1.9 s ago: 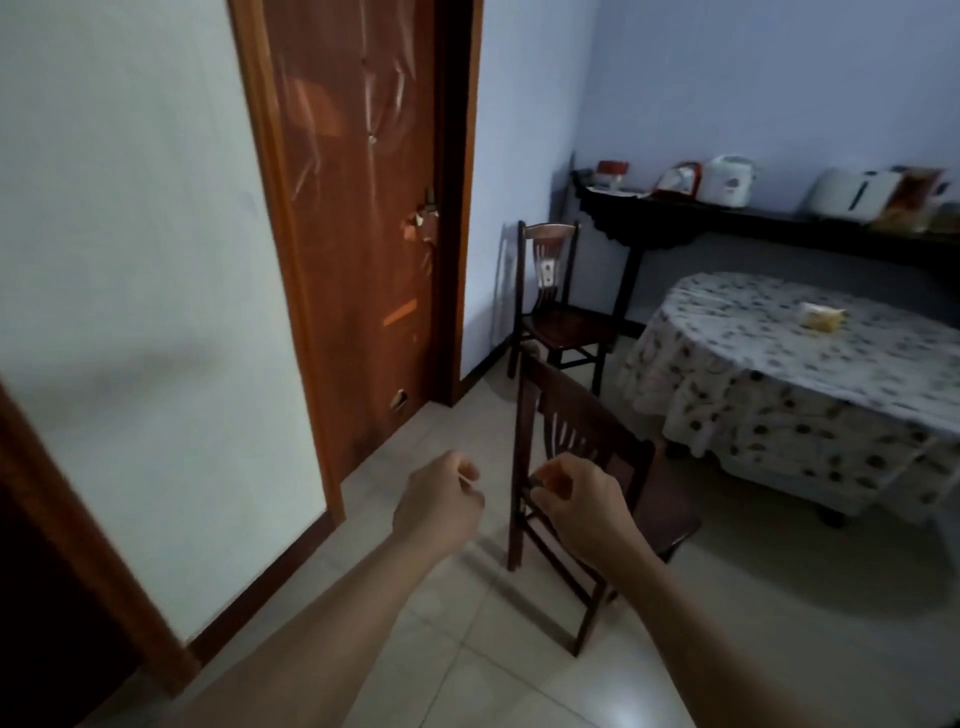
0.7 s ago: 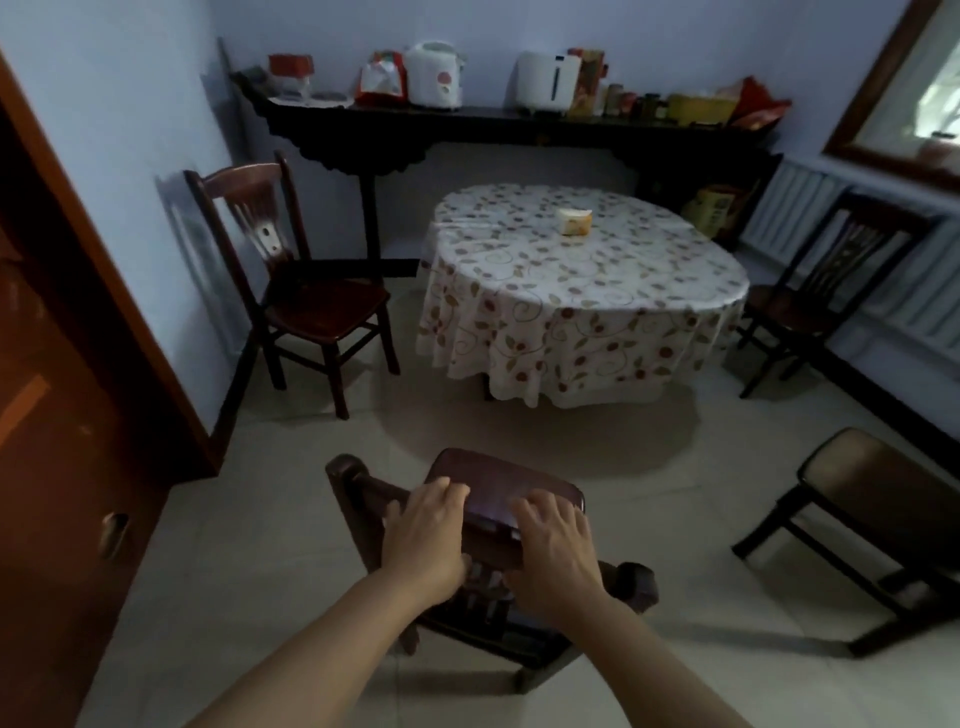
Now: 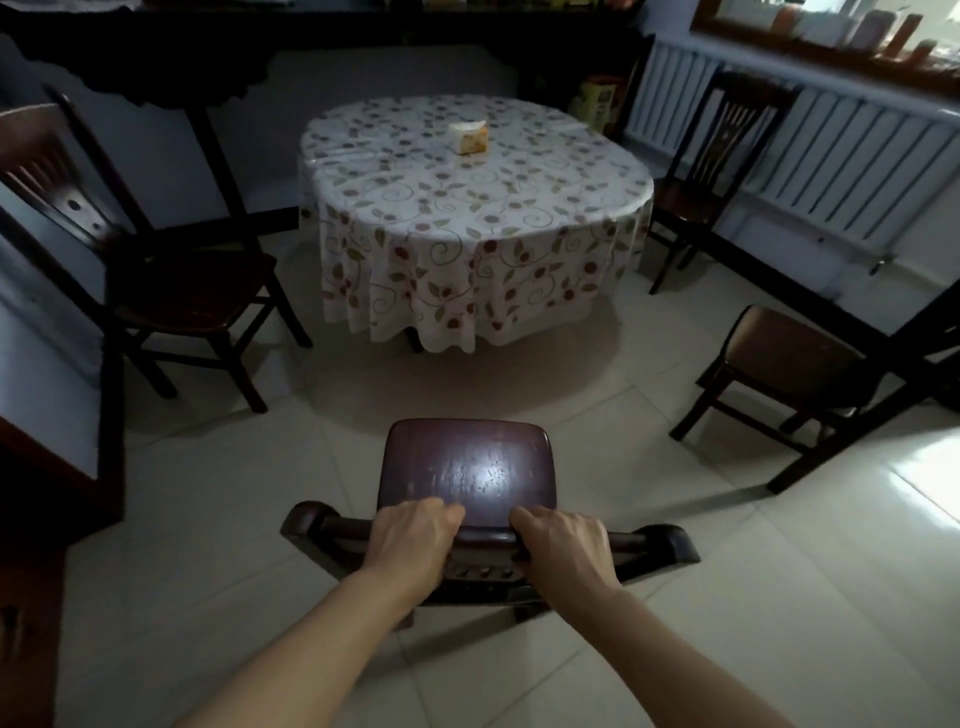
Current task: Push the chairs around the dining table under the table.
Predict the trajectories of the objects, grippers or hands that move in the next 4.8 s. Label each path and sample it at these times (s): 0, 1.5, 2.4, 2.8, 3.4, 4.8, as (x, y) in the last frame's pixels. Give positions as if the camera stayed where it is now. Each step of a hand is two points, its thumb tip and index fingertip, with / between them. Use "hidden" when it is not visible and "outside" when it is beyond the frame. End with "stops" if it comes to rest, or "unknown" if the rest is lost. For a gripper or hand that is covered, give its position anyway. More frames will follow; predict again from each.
dark wooden chair: (477, 533) (502, 271) (548, 215) (549, 215) (543, 206) (502, 191)
left hand: (429, 530)/(448, 523) (478, 239)/(475, 211) (516, 213)/(518, 198) (520, 216)/(524, 203) (512, 200)/(518, 191) (369, 180)/(344, 146)
right hand: (523, 538)/(516, 528) (518, 241)/(514, 217) (550, 214)/(549, 203) (565, 231)/(562, 211) (559, 215)/(555, 202) (402, 180)/(384, 147)

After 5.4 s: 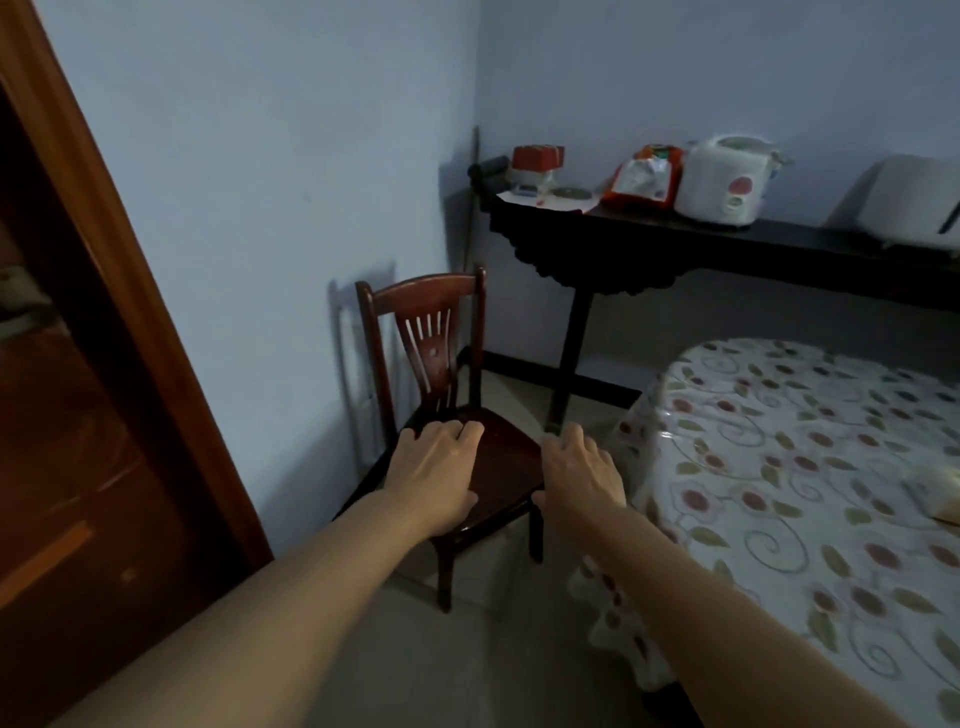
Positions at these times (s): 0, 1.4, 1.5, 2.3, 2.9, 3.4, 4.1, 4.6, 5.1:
dark wooden chair: (447, 413) (433, 389) (437, 385) (440, 398) (461, 405) (500, 412) (519, 420) (535, 410) (583, 413)
left hand: (481, 486)/(481, 417) (396, 287)/(403, 271) (397, 287)/(402, 275) (404, 295)/(407, 289) (436, 284)/(420, 286) (480, 292)/(508, 281) (532, 329)/(551, 320) (566, 318)/(581, 325) (600, 333)/(615, 331)
right hand: (530, 489)/(542, 446) (409, 295)/(423, 281) (409, 291)/(426, 277) (422, 282)/(454, 295) (447, 286)/(475, 299) (486, 300)/(502, 308) (508, 324)/(530, 330) (544, 330)/(563, 324) (597, 347)/(613, 333)

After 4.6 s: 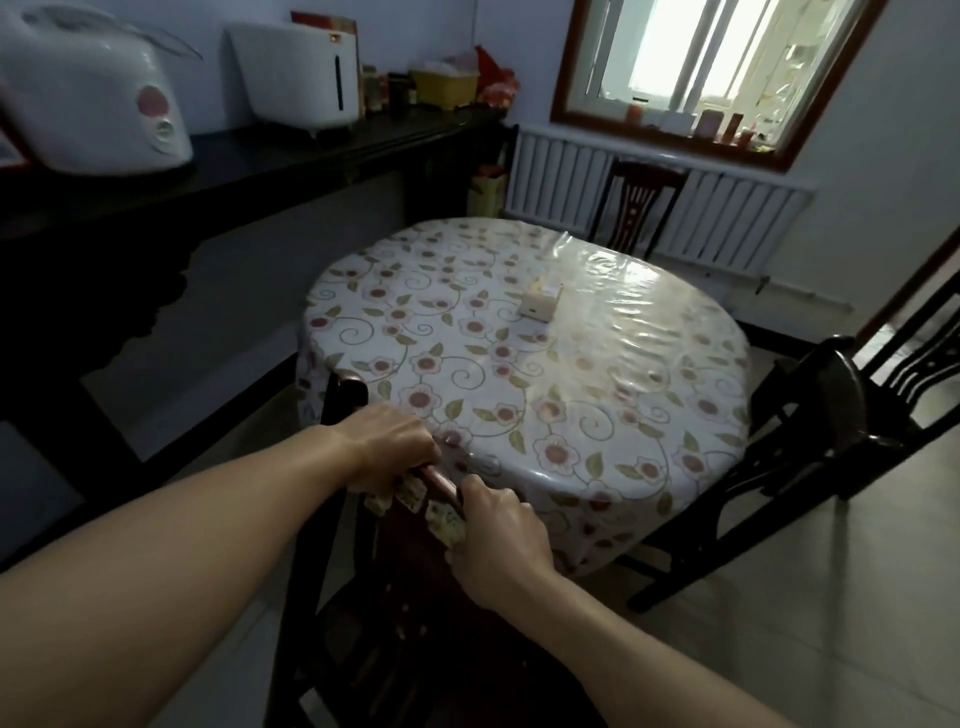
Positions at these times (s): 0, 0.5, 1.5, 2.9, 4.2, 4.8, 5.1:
dark wooden chair: (413, 600) (432, 516) (372, 525) (381, 526) (482, 494) stops
left hand: (394, 481)/(423, 464) (398, 439)/(407, 418) (314, 479)/(328, 468) (354, 477)/(352, 459) (867, 572)/(836, 527) outside outside
right hand: (458, 540)/(464, 498) (464, 461)/(448, 425) (380, 523)/(376, 490) (413, 513)/(420, 485) (896, 610)/(914, 569) outside outside

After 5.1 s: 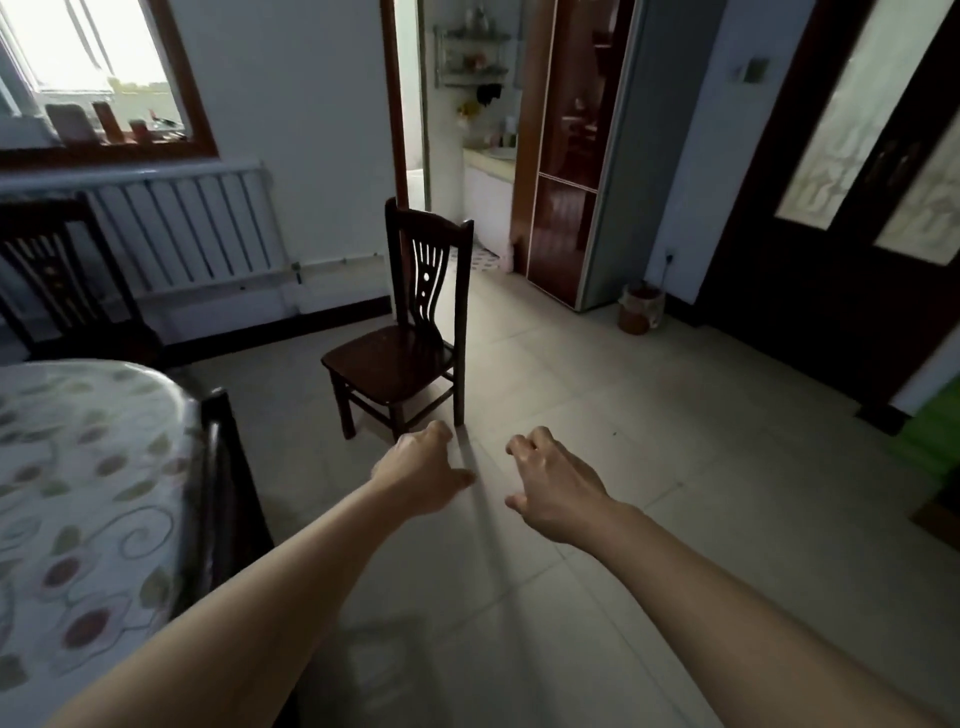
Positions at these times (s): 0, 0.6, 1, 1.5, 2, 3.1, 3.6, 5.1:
dark wooden chair: (408, 338) (408, 338) (408, 338) (408, 338) (408, 338) (408, 326) (407, 332) (297, 396)
left hand: (473, 468)/(446, 436) (536, 294)/(512, 285) (522, 243)/(503, 237) (498, 217)/(479, 216) (461, 206)/(445, 208) (436, 228)/(430, 232) (436, 234)/(429, 233) (291, 270)/(274, 264)
right hand: (503, 489)/(510, 447) (551, 301)/(549, 279) (533, 248)/(530, 232) (507, 216)/(498, 207) (469, 211)/(458, 201) (425, 225)/(415, 226) (417, 228)/(415, 230) (282, 259)/(265, 259)

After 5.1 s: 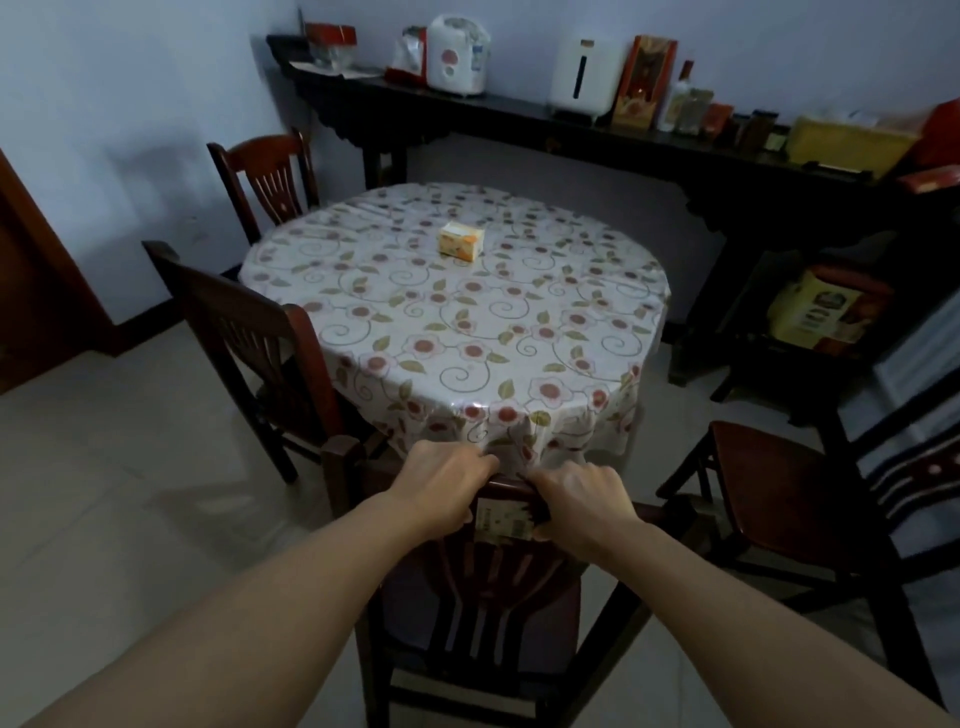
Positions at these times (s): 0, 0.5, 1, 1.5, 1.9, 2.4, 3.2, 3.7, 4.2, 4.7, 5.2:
dark wooden chair: (487, 585) (480, 477) (457, 454) (447, 441) (450, 433) (450, 426) (619, 403) stops
dark wooden chair: (818, 498) (818, 498) (818, 498) (818, 498) (818, 498) (818, 498) (818, 498) (818, 498) (818, 498) (818, 498) (862, 499)
left hand: (468, 503)/(484, 471) (459, 382)/(477, 369) (420, 356)/(442, 353) (412, 349)/(434, 345) (416, 346)/(439, 338) (435, 352)/(439, 335) (668, 418)/(666, 373) (876, 425)/(865, 379) outside outside outside
right hand: (532, 520)/(524, 475) (512, 401)/(505, 380) (472, 384)/(474, 373) (461, 376)/(463, 365) (471, 376)/(468, 360) (470, 381)/(475, 344) (720, 434)/(732, 396) (930, 446)/(949, 399) outside outside outside

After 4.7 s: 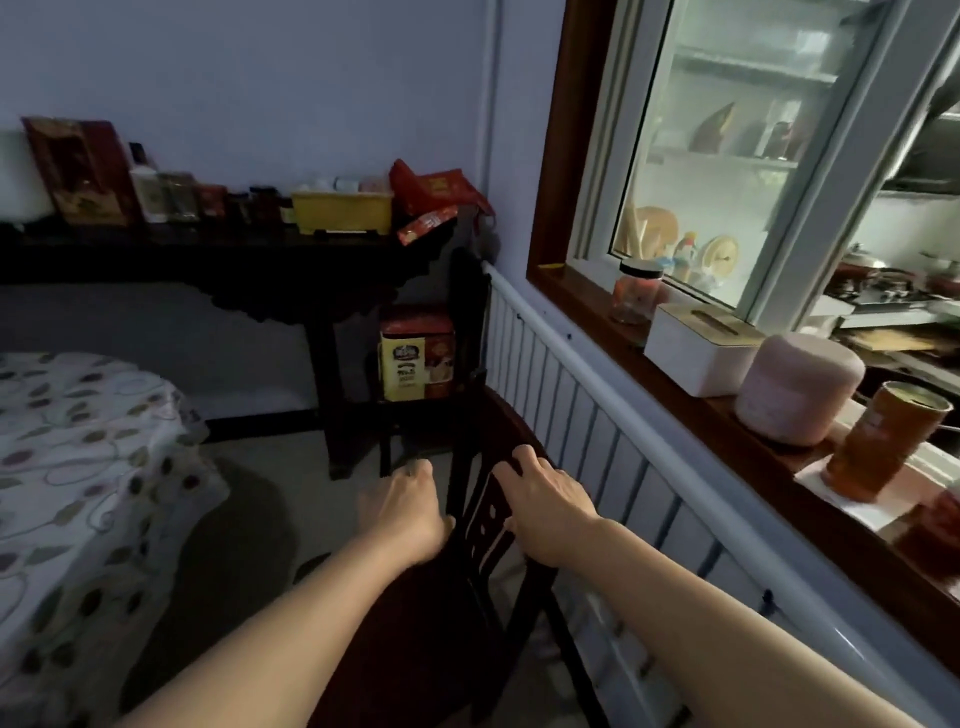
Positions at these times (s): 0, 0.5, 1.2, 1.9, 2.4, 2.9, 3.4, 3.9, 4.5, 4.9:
dark wooden chair: (458, 578) (466, 575) (438, 612) (392, 632) (347, 642) (320, 654) (254, 680) (211, 668) (211, 634) (218, 643)
left hand: (455, 508)/(427, 467) (495, 449)/(467, 426) (551, 459)/(521, 453) (489, 474)/(469, 461) (336, 513)/(334, 495) (264, 520)/(248, 505) (199, 505)/(154, 494) (138, 489)/(105, 470) (172, 466)/(144, 455) (209, 467)/(186, 459)
right hand: (508, 511)/(497, 466) (530, 438)/(511, 417) (514, 429)/(489, 419) (462, 429)/(457, 436) (361, 481)/(344, 467) (311, 473)/(290, 452) (236, 468)/(211, 440) (189, 449)/(161, 423) (197, 435)/(161, 425) (226, 440)/(207, 434)

